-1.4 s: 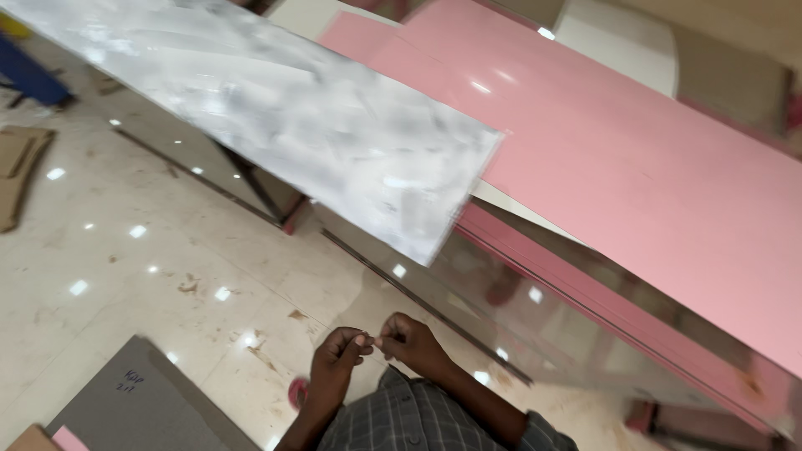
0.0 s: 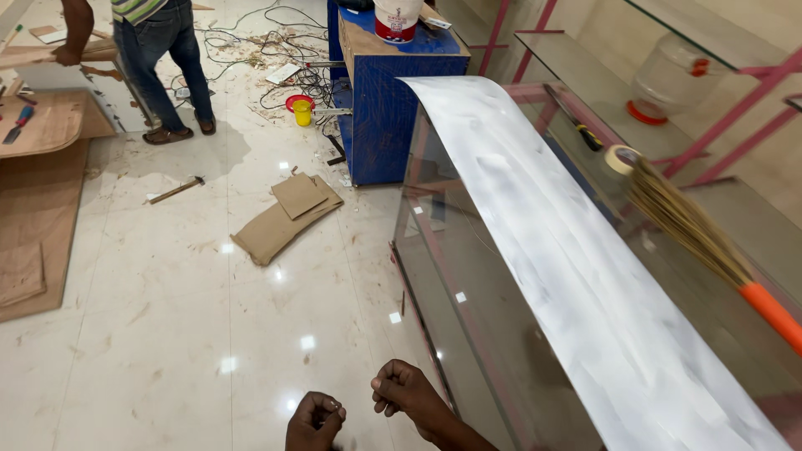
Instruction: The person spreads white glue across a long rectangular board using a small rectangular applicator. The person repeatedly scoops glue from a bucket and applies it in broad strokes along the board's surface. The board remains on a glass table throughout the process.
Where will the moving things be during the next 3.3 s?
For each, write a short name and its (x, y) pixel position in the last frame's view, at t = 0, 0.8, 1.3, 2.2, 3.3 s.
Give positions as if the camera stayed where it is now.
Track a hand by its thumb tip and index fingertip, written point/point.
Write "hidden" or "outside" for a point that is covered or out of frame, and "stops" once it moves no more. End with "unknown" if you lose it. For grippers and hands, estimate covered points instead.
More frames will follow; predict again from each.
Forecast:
long glue-coated laminate board: (574, 266) (574, 266) (574, 266) (460, 30) outside
left hand: (343, 412)/(334, 409) (358, 153)/(360, 155) (407, 100)/(424, 122) (462, 38)/(486, 45) outside
right hand: (375, 381)/(382, 386) (389, 164)/(389, 167) (407, 131)/(422, 132) (418, 55)/(438, 63) outside

